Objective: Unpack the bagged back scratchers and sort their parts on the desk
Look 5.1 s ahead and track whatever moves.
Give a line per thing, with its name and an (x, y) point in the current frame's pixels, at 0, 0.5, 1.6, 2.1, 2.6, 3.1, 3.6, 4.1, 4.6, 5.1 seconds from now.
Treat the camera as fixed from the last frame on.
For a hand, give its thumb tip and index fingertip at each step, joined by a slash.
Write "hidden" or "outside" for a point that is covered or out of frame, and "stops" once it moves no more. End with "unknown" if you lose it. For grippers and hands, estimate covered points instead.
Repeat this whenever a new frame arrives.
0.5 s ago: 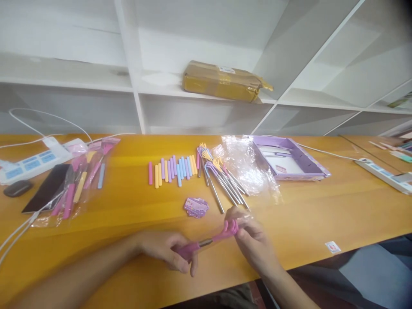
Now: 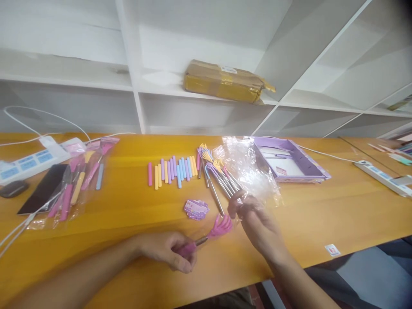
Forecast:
pink back scratcher: (202, 240) (206, 252) (226, 276) (212, 267) (234, 230) (252, 200) (234, 183) (229, 182) (244, 191) (244, 191)
pink handle grip: (185, 249) (185, 255) hidden (199, 263) (101, 224) (145, 166) stops
clear plastic sleeve: (248, 204) (308, 152) hidden hidden hidden hidden hidden hidden hidden hidden
yellow back scratcher: (84, 170) (84, 170) (84, 170) (84, 170) (84, 170) (84, 170) (84, 170) (84, 170) (82, 175) (75, 176)
clear plastic sleeve: (82, 175) (82, 175) (82, 175) (82, 175) (82, 175) (82, 175) (82, 175) (82, 175) (80, 180) (73, 181)
left hand: (189, 282)/(188, 271) (184, 303)/(182, 276) (202, 258)/(194, 266) (203, 243)/(196, 256) (112, 221)/(104, 221) (149, 187)/(150, 174) (145, 186)/(148, 176) (141, 186)/(146, 176) (92, 177)/(84, 169) (83, 182)/(80, 174)
right hand: (249, 212)/(234, 211) (323, 124)/(295, 141) (202, 263)/(211, 276) unknown

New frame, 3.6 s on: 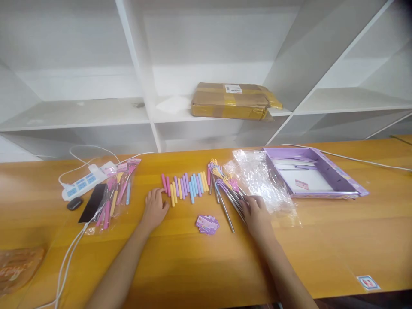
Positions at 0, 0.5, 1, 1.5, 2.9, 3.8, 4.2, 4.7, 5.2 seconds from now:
pink back scratcher: (243, 201) (239, 199) (254, 209) stops
yellow back scratcher: (117, 189) (117, 189) (117, 192) (113, 192) (187, 241) (182, 245) stops
yellow handle grip: (113, 203) (113, 203) hidden hidden (179, 265) (169, 268) (169, 268) (170, 266) (169, 264)
clear plastic sleeve: (116, 193) (116, 193) (116, 196) (111, 197) (184, 253) (177, 257) (176, 258) (178, 258) (178, 255)
pink label card: hidden hidden hidden hidden (199, 206) (195, 212) stops
left hand: (164, 201)/(166, 192) (161, 200)/(164, 192) (124, 194)/(119, 188) (118, 198)/(116, 192) (194, 226)/(198, 214) (196, 227)/(198, 228) (198, 230)/(199, 232) stops
right hand: (242, 201)/(240, 197) (237, 200)/(238, 199) (253, 215)/(251, 216) (261, 230)/(258, 232) (192, 227)/(201, 242) (201, 216)/(200, 213) (202, 216)/(198, 215) (204, 216)/(204, 220) (200, 219)/(199, 217)

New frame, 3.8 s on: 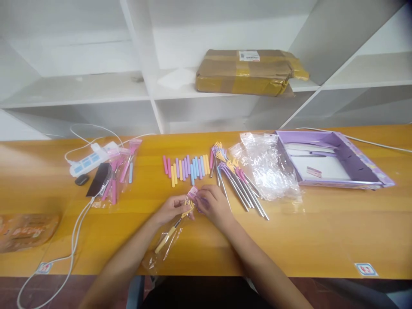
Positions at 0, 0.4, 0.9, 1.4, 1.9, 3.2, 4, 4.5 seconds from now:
pink label card: (192, 193) (194, 193) (197, 196) (195, 194) (197, 195) (196, 197) (197, 199) (199, 200)
right hand: (199, 198)/(197, 194) (199, 198)/(195, 196) (201, 197)/(201, 201) (197, 199)/(196, 198) (206, 195)/(205, 195) (201, 200)/(203, 189) (204, 196)/(202, 186) (206, 197)/(202, 197)

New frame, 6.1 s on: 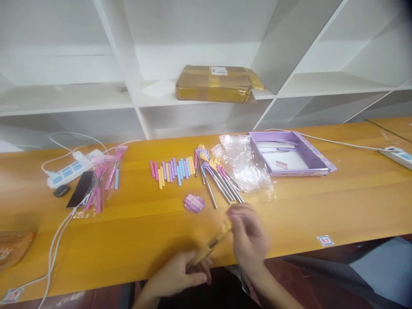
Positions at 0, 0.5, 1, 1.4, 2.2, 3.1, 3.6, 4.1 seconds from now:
yellow back scratcher: (213, 243) (224, 267) (216, 258) (218, 240) (217, 254) (210, 267) (231, 233) (207, 236)
yellow handle grip: (200, 257) (208, 270) (201, 265) (205, 251) (204, 253) (190, 245) (187, 214) (192, 227)
clear plastic sleeve: (222, 236) (298, 253) (271, 231) (265, 161) hidden hidden hidden hidden
left hand: (208, 278)/(211, 269) (216, 297)/(213, 281) (216, 282)/(217, 266) (210, 257)/(204, 271) (208, 256)/(206, 256) (190, 227)/(186, 236) (183, 204)/(182, 212) (186, 220)/(188, 226)
right hand: (226, 214)/(222, 217) (318, 243)/(307, 251) (262, 252)/(232, 207) (255, 172)/(251, 184) (215, 270)/(214, 265) (197, 259)/(206, 280) (239, 223)/(215, 213) unknown

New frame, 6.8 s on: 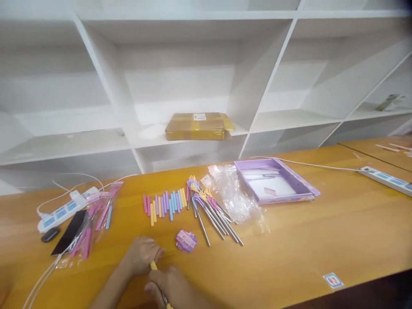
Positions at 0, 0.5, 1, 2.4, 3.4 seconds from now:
yellow back scratcher: (163, 294) (179, 299) (188, 304) (298, 295) (220, 213)
yellow handle grip: (153, 265) (162, 263) (166, 258) (112, 198) (128, 209)
left hand: (161, 245)/(155, 258) (168, 243)/(160, 253) (172, 245)/(161, 252) (120, 201)/(116, 207) (132, 208)/(133, 205)

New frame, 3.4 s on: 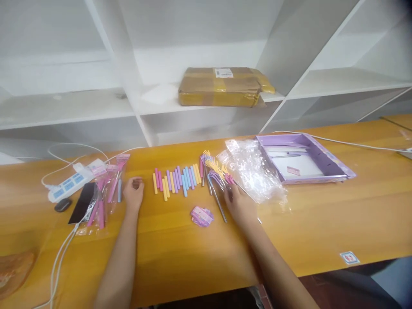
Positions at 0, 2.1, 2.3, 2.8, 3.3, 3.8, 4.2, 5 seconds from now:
yellow handle grip: (136, 184) (157, 184) stops
bagged pink back scratcher: (114, 184) (190, 272) (212, 294) (198, 280) (188, 260) (189, 261) (190, 254) (183, 260)
pink label card: hidden hidden hidden (219, 254) (223, 253) (224, 251) (223, 241) (237, 232)
left hand: (140, 183)/(141, 179) (199, 270)/(201, 258) (223, 301)/(220, 286) (216, 259)/(210, 258) (219, 263)/(226, 253) (219, 267)/(226, 249) (213, 256)/(220, 236) (206, 275)/(220, 259)
right hand: (226, 190)/(227, 188) (214, 245)/(210, 229) (221, 247)/(208, 242) (226, 264)/(220, 261) (222, 265)/(221, 258) (230, 241)/(234, 246) (235, 235)/(229, 243) (239, 227)/(239, 236)

